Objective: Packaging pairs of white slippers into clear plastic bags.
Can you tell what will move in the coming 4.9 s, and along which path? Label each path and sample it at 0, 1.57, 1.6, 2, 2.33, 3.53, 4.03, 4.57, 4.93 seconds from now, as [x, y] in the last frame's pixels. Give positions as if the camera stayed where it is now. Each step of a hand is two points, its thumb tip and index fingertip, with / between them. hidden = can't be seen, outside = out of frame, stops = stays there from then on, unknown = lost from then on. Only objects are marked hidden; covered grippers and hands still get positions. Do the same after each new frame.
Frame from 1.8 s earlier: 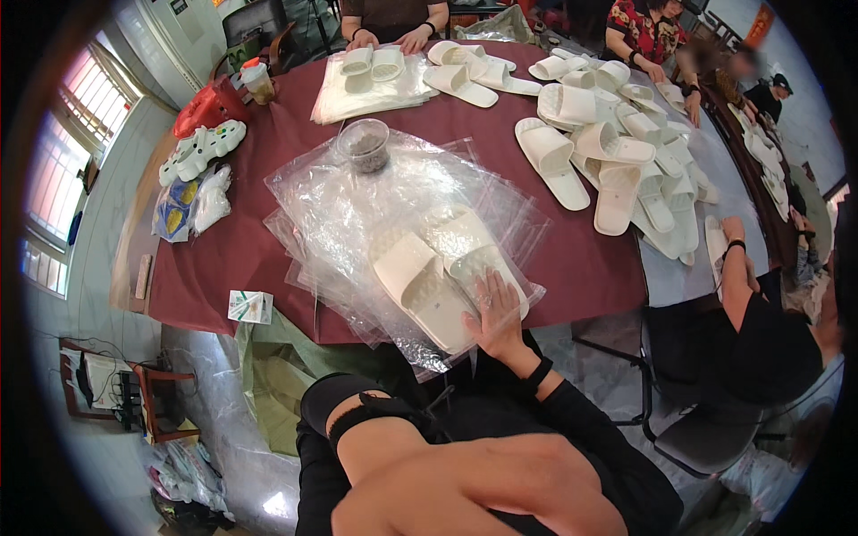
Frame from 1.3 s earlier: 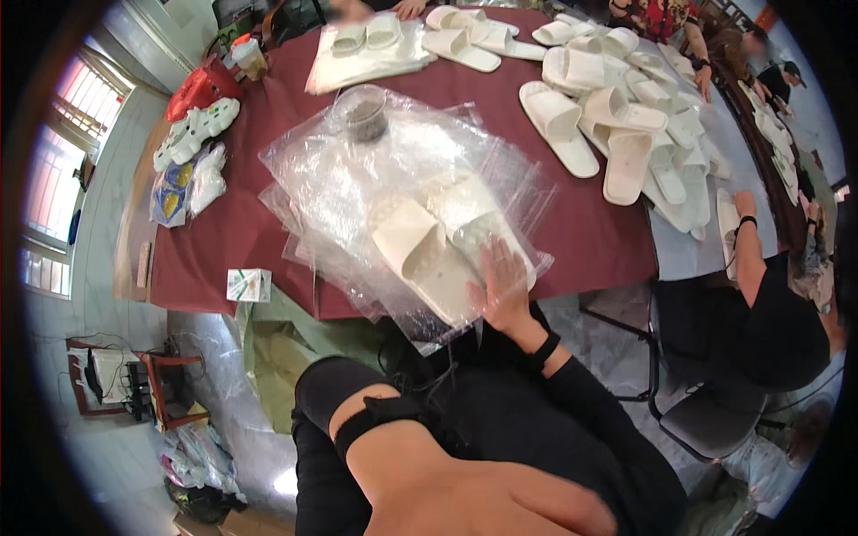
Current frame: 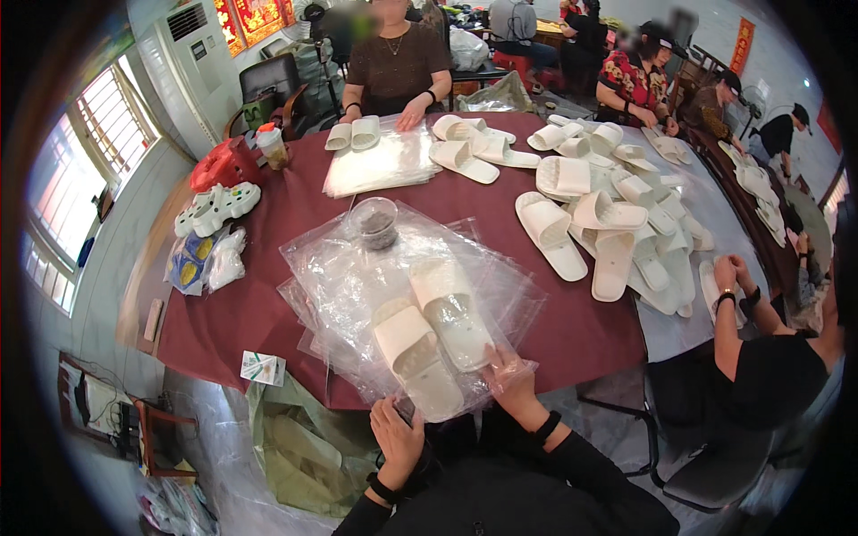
pair of white slippers: [432, 335] [439, 341] [442, 347] [469, 329] [350, 373] [313, 435] stops
clear plastic bag: [429, 328] [439, 341] [440, 344] [475, 332] [352, 363] [313, 435] stops
left hand: [416, 411]/[395, 397] [473, 424]/[471, 418] [479, 429]/[477, 425] [426, 424]/[413, 398] [288, 461]/[246, 450] [262, 467]/[263, 472] [368, 376]/[361, 367] [447, 374]/[443, 349] [467, 374]/[463, 350]
right hand: [487, 369]/[489, 347] [481, 405]/[496, 368] [481, 399]/[496, 362] [516, 352]/[514, 339] [457, 382]/[452, 364] [387, 462]/[375, 451] [394, 407]/[391, 387] [559, 309]/[566, 286] [592, 212]/[605, 197]

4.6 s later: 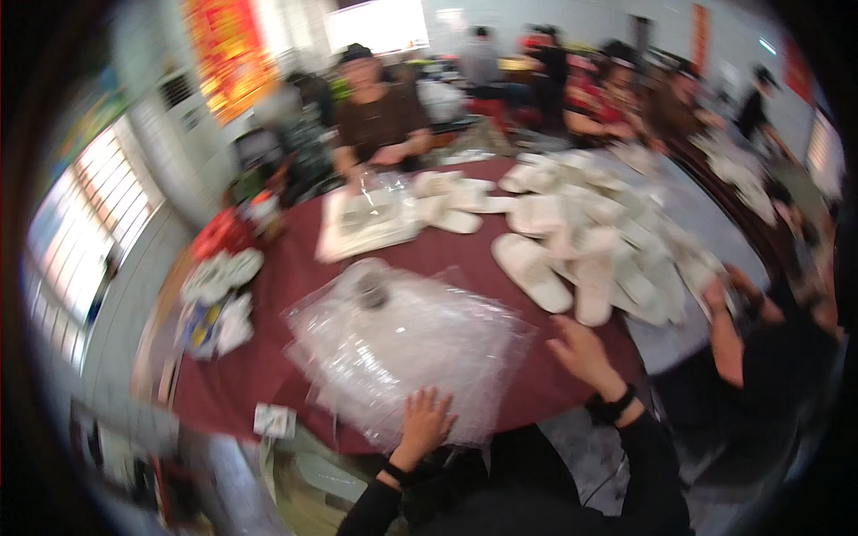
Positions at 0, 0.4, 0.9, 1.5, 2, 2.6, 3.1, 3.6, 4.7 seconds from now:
pair of white slippers: hidden hidden hidden [559, 208] [543, 268] [484, 355] [501, 356] stops
left hand: [454, 417]/[448, 394] [473, 415]/[467, 393] [463, 421]/[460, 400] [458, 423]/[453, 404] [458, 420]/[454, 399] [453, 421]/[450, 400] [449, 421]/[446, 398] unknown
right hand: [551, 342]/[556, 319] [576, 244]/[587, 226] [557, 255]/[566, 259] [580, 208]/[569, 208] [590, 226]/[564, 222] [451, 380]/[444, 370] [623, 534]/outside outside outside

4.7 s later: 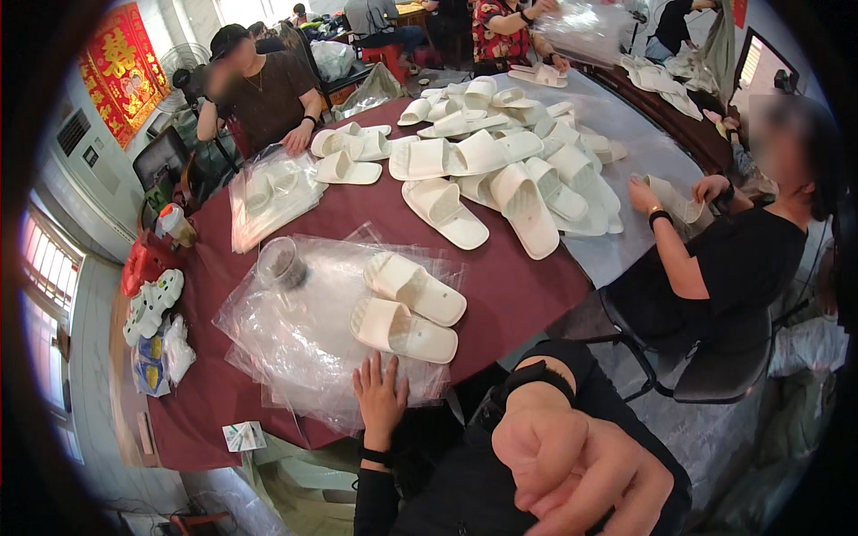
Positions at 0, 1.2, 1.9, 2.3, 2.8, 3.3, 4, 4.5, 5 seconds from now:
pair of white slippers: [409, 310] [405, 308] [421, 325] [438, 371] [431, 331] [413, 282] [415, 276] [415, 276] [406, 296]
right hand: outside [404, 323]/[405, 298] [431, 322]/[420, 314] [454, 368]/[437, 361] [440, 324]/[430, 313] [415, 280]/[408, 258] [305, 299]/[289, 267] [293, 280]/[290, 261] [354, 288]/[349, 274]

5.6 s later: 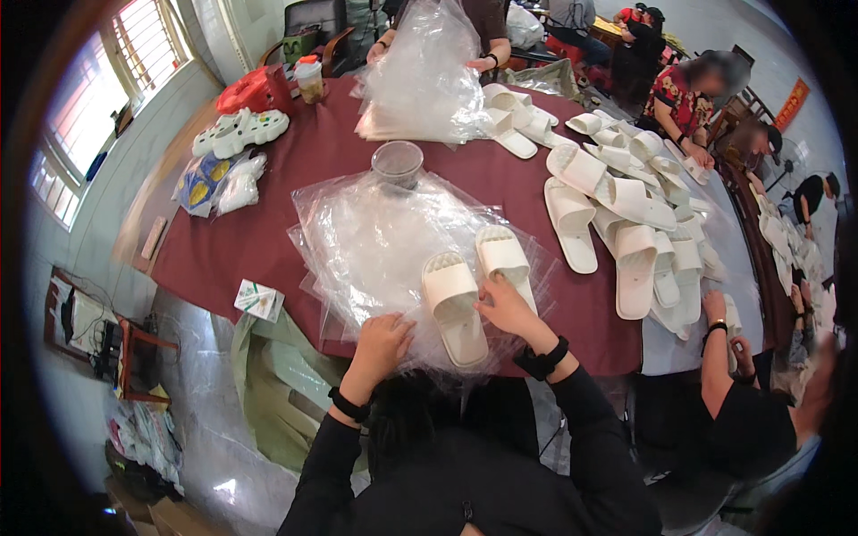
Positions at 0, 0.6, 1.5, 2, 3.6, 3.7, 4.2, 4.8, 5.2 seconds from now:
pair of white slippers: [480, 291] [492, 279] [484, 386] [507, 360] [505, 324] [503, 325] [503, 323] [497, 323] [504, 317]
left hand: [409, 339]/[410, 324] [411, 348]/[416, 327] [422, 346]/[425, 326] [434, 340]/[436, 324] outside outside outside outside [268, 529]/outside
right hand: [476, 305]/[476, 295] [495, 294]/[493, 275] [509, 424]/[485, 385] [529, 392]/[515, 355] [494, 359]/[503, 326] [492, 359]/[502, 325] [491, 359]/[504, 322] [482, 361]/[492, 327] [485, 357]/[498, 322]

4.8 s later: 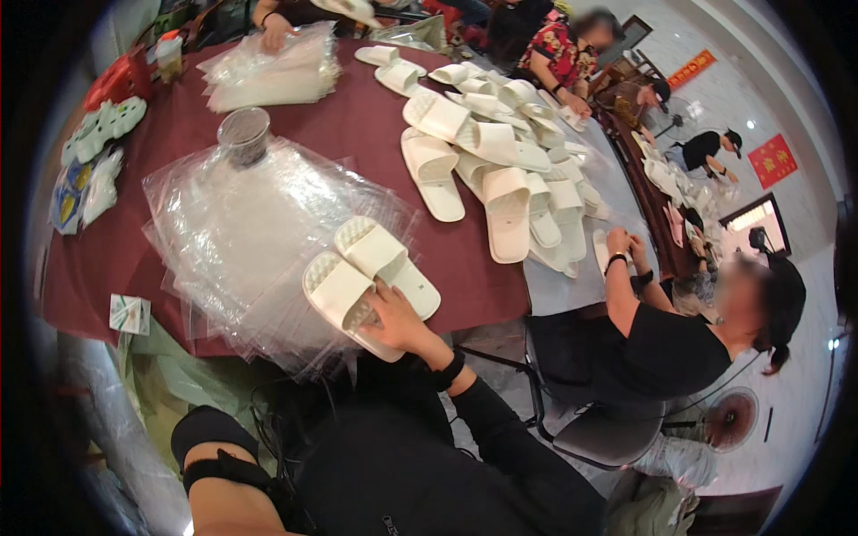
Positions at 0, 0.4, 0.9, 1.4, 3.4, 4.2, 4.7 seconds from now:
pair of white slippers: [369, 285] [374, 279] [371, 282] [367, 281] [361, 374] [384, 315] [374, 313]
right hand: [362, 329]/[364, 291] [364, 324]/[369, 284] [364, 325]/[367, 286] [353, 324]/[356, 290] [391, 406]/[357, 369] [371, 342]/[371, 322] [357, 354]/[358, 328]

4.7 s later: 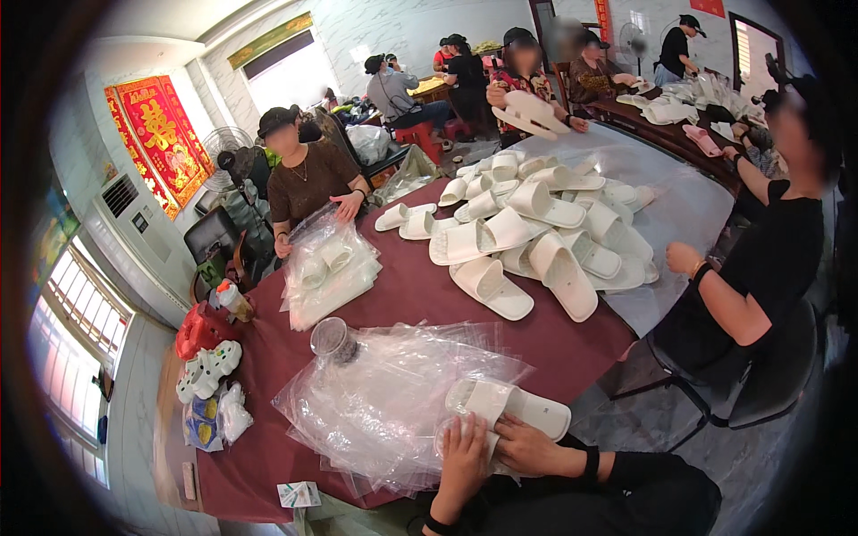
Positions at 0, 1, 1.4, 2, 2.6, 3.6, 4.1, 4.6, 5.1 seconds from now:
pair of white slippers: [503, 422] [481, 388] [480, 379] [462, 389] stops
clear plastic bag: [429, 399] [463, 396] [464, 387] [464, 385] [461, 386] stops
left hand: [481, 446]/[479, 420] [498, 475]/[494, 442] [501, 485]/[485, 442] [446, 443]/[435, 428] [442, 445]/[438, 430] [446, 440]/[443, 428] [439, 440]/[437, 427] stops
right hand: [501, 460]/[492, 440] [467, 414]/[473, 394] [465, 401]/[474, 381] [459, 427]/[453, 401] [671, 497]/outside [727, 430]/[748, 467] unknown

